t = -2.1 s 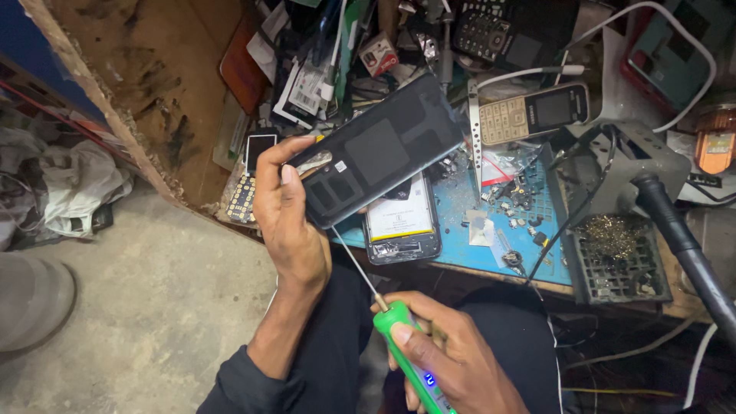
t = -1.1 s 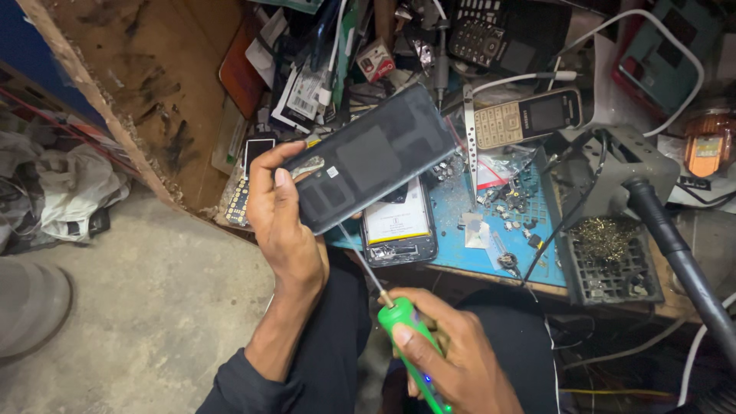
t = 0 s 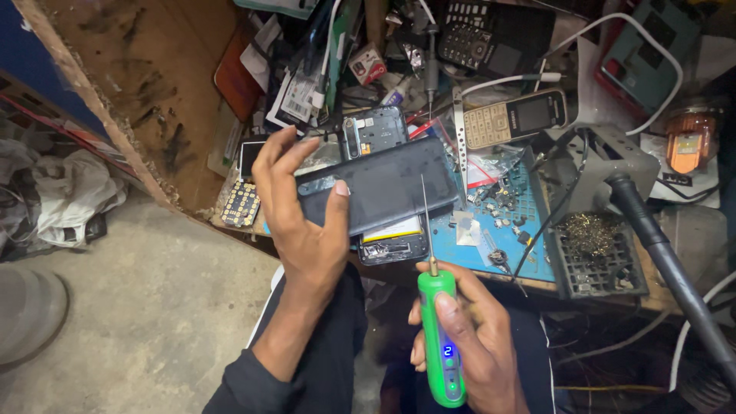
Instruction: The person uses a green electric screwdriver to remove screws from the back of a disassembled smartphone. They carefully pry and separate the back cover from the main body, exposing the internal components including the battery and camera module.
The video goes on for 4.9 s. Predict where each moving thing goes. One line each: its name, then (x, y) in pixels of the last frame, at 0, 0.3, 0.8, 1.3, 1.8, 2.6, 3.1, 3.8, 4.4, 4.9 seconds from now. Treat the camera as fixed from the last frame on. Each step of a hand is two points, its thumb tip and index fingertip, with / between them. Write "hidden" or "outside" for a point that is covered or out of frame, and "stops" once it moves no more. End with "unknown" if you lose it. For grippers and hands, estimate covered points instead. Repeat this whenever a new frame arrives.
green electric screwdriver: (438, 310) (432, 313) (419, 317) (411, 318) (399, 344) (436, 317) (433, 314) (425, 310) (424, 310) (461, 300)
left hand: (339, 186)/(311, 143) (380, 205)/(353, 169) (383, 206)/(338, 166) (362, 207)/(317, 186) (292, 152)/(260, 145) (336, 179)/(324, 167) (349, 176)/(346, 176) (401, 208)/(349, 139) (327, 175)/(303, 150) (350, 202)/(332, 166)
right hand: (445, 299)/(424, 267) (433, 310)/(416, 271) (419, 325)/(401, 281) (415, 325)/(388, 288) (403, 361)/(371, 322) (450, 319)/(409, 284) (448, 319)/(408, 280) (417, 321)/(412, 276) (415, 324)/(413, 278) (472, 298)/(452, 260)

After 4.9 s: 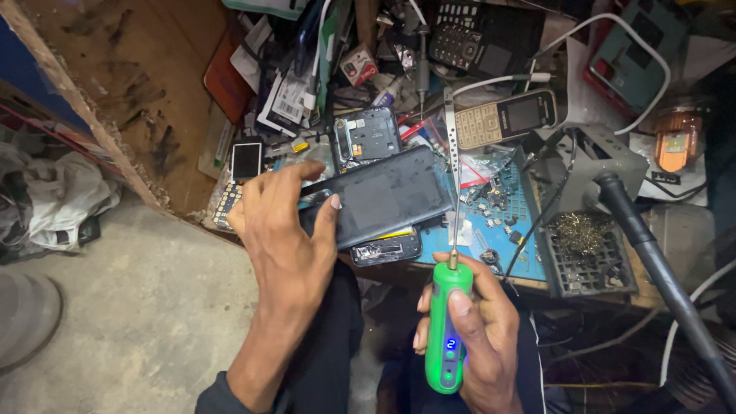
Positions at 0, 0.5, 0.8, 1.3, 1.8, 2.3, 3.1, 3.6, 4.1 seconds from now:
green electric screwdriver: (450, 299) (453, 301) (457, 303) (463, 302) (447, 310) (425, 320) (455, 303) (436, 306) (437, 304)
dark phone back cover: (373, 197) (366, 201) (376, 225) (409, 215) (426, 195) (363, 203) (448, 186) (423, 196) (430, 192)
opened smartphone body with exposed battery: (375, 184) (375, 184) (375, 184) (375, 184) (375, 184) (375, 184) (375, 184) (368, 186) (357, 184)
left hand: (336, 203)/(317, 166) (317, 185)/(284, 163) (332, 197)/(306, 181) (283, 174)/(287, 153) (343, 194)/(326, 168) (336, 193)/(325, 157) (303, 182)/(308, 167) (337, 201)/(313, 169) (348, 200)/(332, 165)
right hand: (460, 298)/(441, 258) (465, 303)/(452, 255) (462, 315)/(457, 256) (474, 307)/(460, 256) (452, 326)/(439, 265) (431, 347)/(411, 279) (462, 321)/(452, 260) (434, 323)/(429, 263) (439, 327)/(435, 265)

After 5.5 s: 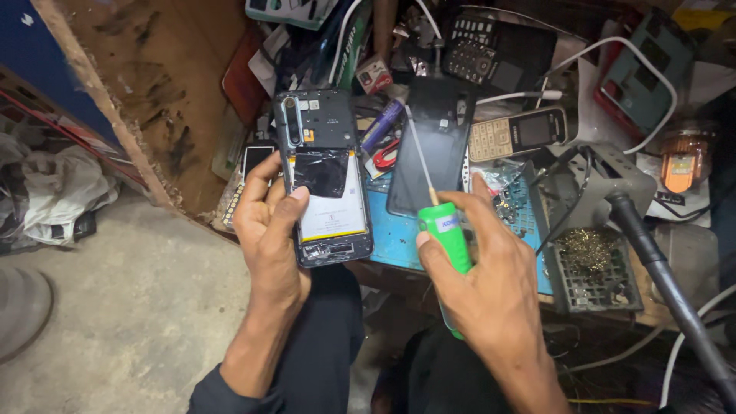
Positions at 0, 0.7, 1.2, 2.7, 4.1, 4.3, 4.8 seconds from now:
green electric screwdriver: (445, 239) (453, 286) (473, 282) (455, 292) (433, 328) (426, 331) (416, 333)
opened smartphone body with exposed battery: (323, 178) (365, 196) (391, 201) (431, 217) (375, 180) (375, 179) (362, 168)
left hand: (302, 191)/(290, 153) (346, 214)/(326, 168) (380, 224)/(351, 176) (336, 208)/(385, 179) (272, 166)/(328, 147) (271, 166)/(329, 146) (259, 169)/(312, 140)
right hand: (419, 230)/(442, 181) (495, 315)/(434, 240) (482, 273)/(469, 232) (464, 296)/(466, 231) (430, 324)/(419, 290) (418, 333)/(409, 300) (411, 336)/(399, 303)

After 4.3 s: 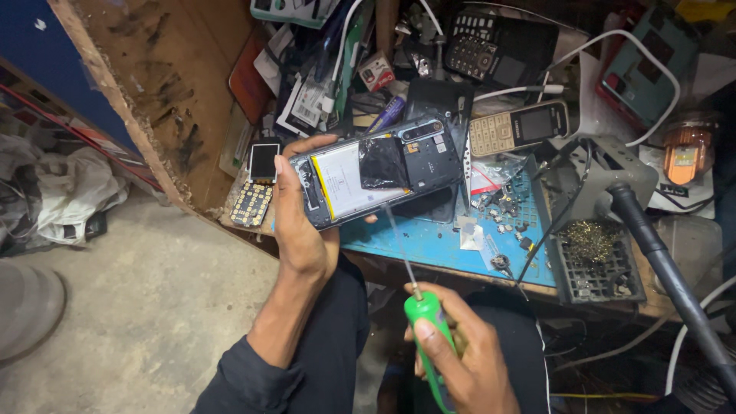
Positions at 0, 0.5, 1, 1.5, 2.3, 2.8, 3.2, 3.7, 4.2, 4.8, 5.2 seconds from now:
green electric screwdriver: (428, 322) (418, 324) (399, 331) (430, 323) (432, 324) (416, 335) (405, 348) (422, 342) (440, 326) (442, 367) (447, 370)
opened smartphone body with exposed battery: (374, 170) (362, 159) (371, 166) (349, 154) (354, 160) (368, 164) (367, 163) (368, 163) (372, 164) (382, 168) (386, 172)
left hand: (272, 159)/(328, 139) (260, 162)/(312, 133) (267, 164)/(321, 138) (252, 168)/(295, 135) (261, 168)/(303, 138) (282, 160)/(322, 143) (278, 161)/(321, 143) (277, 159)/(319, 142) (281, 158)/(326, 142) (297, 160)/(336, 147) (302, 162)/(340, 151)
right hand: (420, 324)/(411, 292) (413, 327)/(401, 295) (387, 338)/(381, 298) (432, 309)/(412, 281) (437, 313)/(412, 285) (419, 321)/(389, 308) (404, 344)/(378, 332) (427, 345)/(402, 323) (441, 322)/(420, 292) (443, 368)/(427, 342) (444, 366)/(426, 341)

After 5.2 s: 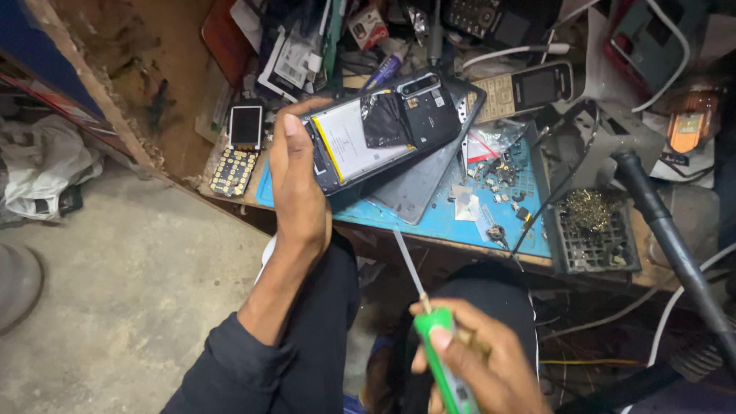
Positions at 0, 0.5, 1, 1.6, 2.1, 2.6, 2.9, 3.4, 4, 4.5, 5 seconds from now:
green electric screwdriver: (439, 338) (426, 331) (432, 344) (417, 361) (427, 296) (395, 300) stops
opened smartphone body with exposed battery: (377, 131) (377, 129) (377, 126) (375, 126) (370, 126) (367, 127) (364, 122) stops
left hand: (283, 118)/(327, 108) (282, 118)/(324, 105) (281, 115)/(324, 104) (280, 116)/(322, 103) (267, 115)/(313, 100) (254, 117)/(309, 97) (255, 121)/(307, 102) (256, 116)/(305, 97) (254, 120)/(302, 99) stops
right hand: (436, 334)/(418, 310) (424, 325)/(401, 305) (431, 348)/(414, 330) (413, 369)/(392, 347) (421, 298)/(405, 266) (380, 302)/(377, 262) (386, 297)/(384, 258) (379, 304)/(378, 262) stops

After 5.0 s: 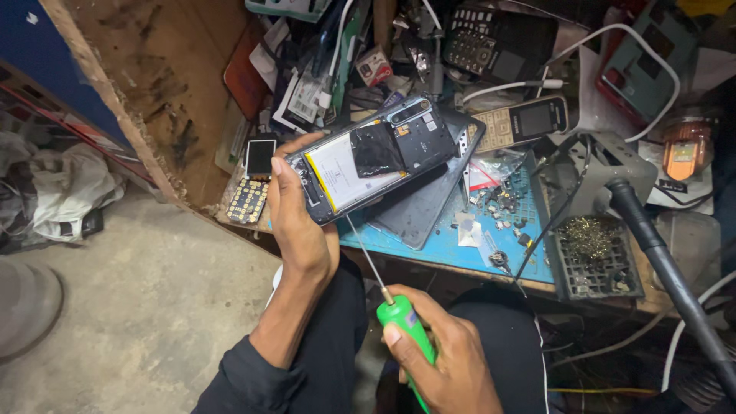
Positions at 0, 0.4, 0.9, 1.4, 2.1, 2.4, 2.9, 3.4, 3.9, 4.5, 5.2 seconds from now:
green electric screwdriver: (404, 325) (400, 324) (393, 328) (417, 318) (440, 309) (437, 310) (436, 311) (438, 311) stops
left hand: (270, 160)/(314, 137) (267, 161)/(311, 138) (269, 160)/(311, 138) (269, 161)/(312, 137) (270, 160)/(314, 138) (337, 172)/(321, 139) stops
right hand: (387, 329)/(387, 288) (383, 330)/(382, 291) (378, 336)/(375, 298) (404, 314)/(402, 277) (431, 301)/(426, 265) (430, 303)/(424, 270) (427, 309)/(423, 273) (429, 308)/(426, 273) (429, 310)/(425, 272) (431, 306)/(429, 270) (437, 306)/(431, 270)

